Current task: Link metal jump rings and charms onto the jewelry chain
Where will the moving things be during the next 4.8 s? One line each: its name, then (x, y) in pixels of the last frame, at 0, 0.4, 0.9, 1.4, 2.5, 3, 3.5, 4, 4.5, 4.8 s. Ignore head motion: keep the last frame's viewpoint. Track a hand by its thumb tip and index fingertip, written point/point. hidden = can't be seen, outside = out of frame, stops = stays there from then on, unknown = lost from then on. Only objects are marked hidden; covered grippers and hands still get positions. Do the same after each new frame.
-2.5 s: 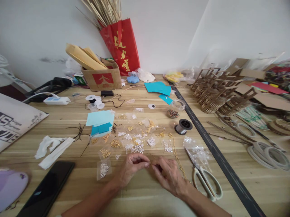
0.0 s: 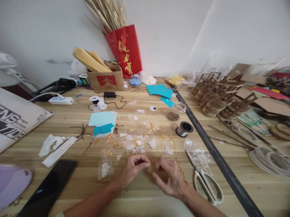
left hand: (150, 164)/(149, 167) (151, 165)/(150, 168) (152, 164)/(150, 168) (151, 164)/(150, 167) (150, 162)/(152, 165) (150, 162)/(152, 166) (151, 160)/(152, 164) (149, 159)/(149, 165) (147, 157)/(149, 161) (146, 156)/(147, 159)
right hand: (154, 172)/(157, 174) (153, 169)/(150, 170) (154, 167)/(151, 169) (152, 165)/(153, 169) (155, 163)/(154, 165) (157, 159)/(157, 162) stops

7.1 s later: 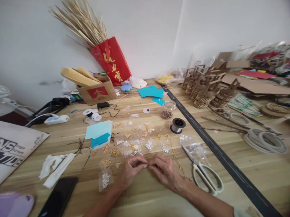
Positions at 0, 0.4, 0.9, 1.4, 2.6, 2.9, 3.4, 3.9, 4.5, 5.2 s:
thin clear jewelry line with gold beads: hidden hidden hidden hidden (148, 168) (146, 166) (144, 169) (155, 168) (159, 165) (157, 167)
left hand: (148, 166)/(147, 165) (148, 166)/(147, 165) (147, 166)/(148, 166) (146, 167)/(149, 166) (145, 166)/(147, 168) (144, 165)/(146, 159) (146, 171)/(148, 167) (145, 168)/(144, 172) (145, 166)/(144, 170) (143, 164)/(142, 167)
right hand: (150, 166)/(149, 169) (150, 167)/(147, 169) (149, 167)/(147, 170) (150, 167)/(148, 170) (150, 169)/(150, 172) (147, 168)/(150, 171) (144, 168)/(145, 170) (162, 155)/(162, 156) (174, 165)/(174, 171) (172, 164)/(175, 170)

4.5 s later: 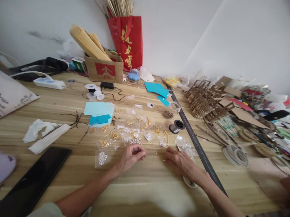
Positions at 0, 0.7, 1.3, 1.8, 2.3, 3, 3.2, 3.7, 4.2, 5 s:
thin clear jewelry line with gold beads: (157, 155) (156, 156) (156, 158) (155, 156) (154, 157) (151, 156) (151, 156) (153, 160) stops
left hand: (147, 153)/(145, 156) (146, 150)/(143, 153) (145, 159)/(147, 163) (145, 159)/(146, 164) (144, 157)/(145, 161) (142, 151)/(142, 155) (142, 150)/(142, 154) (143, 155)/(143, 159) stops
right hand: (168, 158)/(167, 163) (169, 157)/(170, 162) (168, 159)/(169, 164) (170, 162)/(167, 157) (160, 158)/(160, 162) (162, 157)/(161, 162) (163, 158)/(161, 162) (163, 161)/(162, 166) (165, 172)/(162, 166) (157, 162)/(155, 165)

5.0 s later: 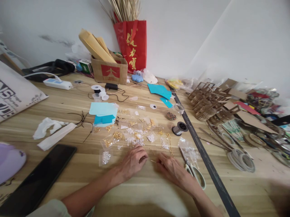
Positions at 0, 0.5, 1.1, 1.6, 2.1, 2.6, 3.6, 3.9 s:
left hand: (146, 156)/(147, 161) (146, 153)/(146, 156) (148, 156)/(147, 158) (148, 155)/(146, 157) (149, 153)/(149, 153) (149, 153)/(147, 157) (146, 152)/(146, 155) (144, 148)/(145, 151)
right hand: (160, 164)/(158, 166) (159, 162)/(158, 166) (157, 160)/(156, 159) (147, 153)/(148, 156) (147, 153)/(148, 158) (147, 156)/(147, 157) (152, 153)/(150, 158) (152, 153)/(151, 157)

